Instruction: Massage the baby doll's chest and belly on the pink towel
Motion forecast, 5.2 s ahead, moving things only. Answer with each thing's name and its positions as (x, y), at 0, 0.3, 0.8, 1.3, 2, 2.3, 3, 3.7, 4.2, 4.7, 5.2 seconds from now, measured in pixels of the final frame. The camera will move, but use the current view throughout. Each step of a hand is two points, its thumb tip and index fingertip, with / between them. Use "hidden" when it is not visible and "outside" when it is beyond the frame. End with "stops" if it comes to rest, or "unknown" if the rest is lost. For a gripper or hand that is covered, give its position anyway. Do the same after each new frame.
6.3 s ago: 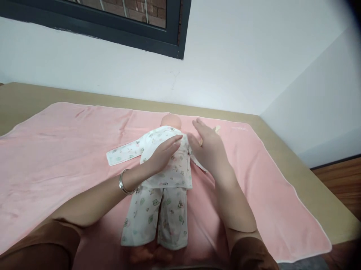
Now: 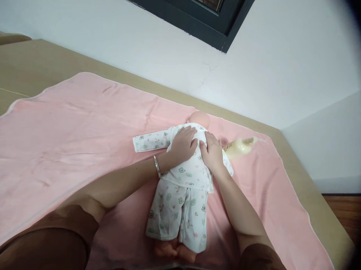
left hand: (195, 139)/(199, 132) (195, 141)/(194, 129) (194, 142)/(197, 137) (196, 144)/(199, 134) (194, 145)/(199, 138) (192, 144)/(198, 135) (192, 143)/(197, 133) (192, 142)/(191, 129) (194, 142)/(197, 137) (194, 140)/(196, 131) (194, 141)/(195, 130)
right hand: (202, 141)/(204, 132) (201, 141)/(204, 132) (201, 145)/(202, 135) (200, 143)/(202, 131) (199, 146)/(203, 134) (198, 146)/(202, 133) (198, 145)/(202, 133) (200, 145)/(202, 132) (198, 149)/(202, 137) (200, 143)/(202, 132) (201, 141)/(204, 131)

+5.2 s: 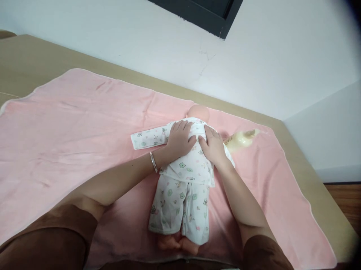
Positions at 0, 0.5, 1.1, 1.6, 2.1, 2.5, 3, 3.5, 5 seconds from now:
left hand: (193, 135)/(193, 124) (193, 136)/(193, 131) (193, 135)/(193, 123) (193, 136)/(189, 122) (195, 135)/(195, 130) (194, 135)/(194, 124) (194, 135)/(193, 123) (194, 135)/(196, 132) (190, 131)/(191, 121)
right hand: (200, 136)/(204, 125) (199, 139)/(202, 130) (199, 138)/(203, 126) (199, 138)/(203, 127) (200, 139)/(202, 130) (198, 137)/(201, 125) (199, 137)/(203, 126) (200, 138)/(199, 131) (199, 138)/(199, 125)

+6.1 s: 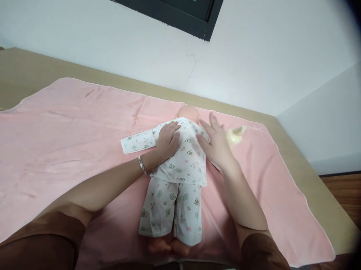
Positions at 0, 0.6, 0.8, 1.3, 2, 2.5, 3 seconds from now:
pale yellow pump bottle: (234, 136) (234, 136) (234, 136) (235, 138) (227, 141) stops
left hand: (178, 133)/(181, 127) (191, 133)/(194, 125) (218, 130)/(223, 135) (227, 126)/(240, 136) (204, 135)/(221, 146) (184, 126)/(202, 138) (186, 126)/(204, 128)
right hand: (197, 136)/(198, 121) (260, 137)/(265, 122) (261, 136)/(260, 124) (246, 134)/(241, 140) (237, 128)/(242, 132) (237, 128)/(241, 133) (239, 127)/(241, 116)

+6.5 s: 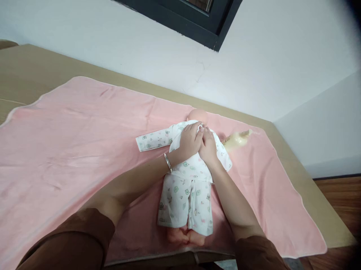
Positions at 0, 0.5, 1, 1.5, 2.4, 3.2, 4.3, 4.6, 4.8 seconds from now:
left hand: (201, 127)/(203, 122) (198, 137)/(202, 128) (193, 135)/(196, 127) (191, 133)/(193, 126) (191, 132)/(194, 127) (191, 132)/(194, 127) (193, 134)/(190, 125) (194, 135)/(195, 127) (195, 135)/(195, 133)
right hand: (199, 135)/(197, 125) (199, 136)/(198, 127) (197, 141)/(196, 130) (199, 136)/(200, 127) (195, 138)/(194, 128) (194, 145)/(197, 133) (201, 135)/(205, 127) (202, 135)/(202, 126) (200, 139)/(202, 130)

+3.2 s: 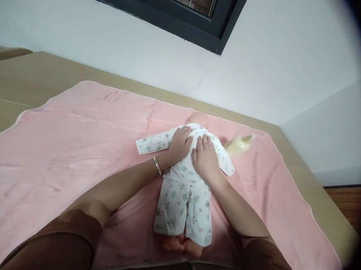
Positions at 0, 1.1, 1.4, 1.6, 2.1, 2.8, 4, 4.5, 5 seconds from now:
left hand: (191, 136)/(194, 131) (193, 138)/(191, 128) (194, 139)/(195, 131) (194, 139)/(195, 137) (194, 139)/(196, 130) (196, 141)/(200, 136) (194, 140)/(195, 130) (193, 140)/(195, 132) (194, 143)/(198, 133)
right hand: (194, 150)/(197, 137) (201, 139)/(206, 131) (202, 139)/(203, 130) (200, 144)/(202, 134) (200, 141)/(204, 129) (200, 140)/(204, 130) (198, 141)/(203, 130) stops

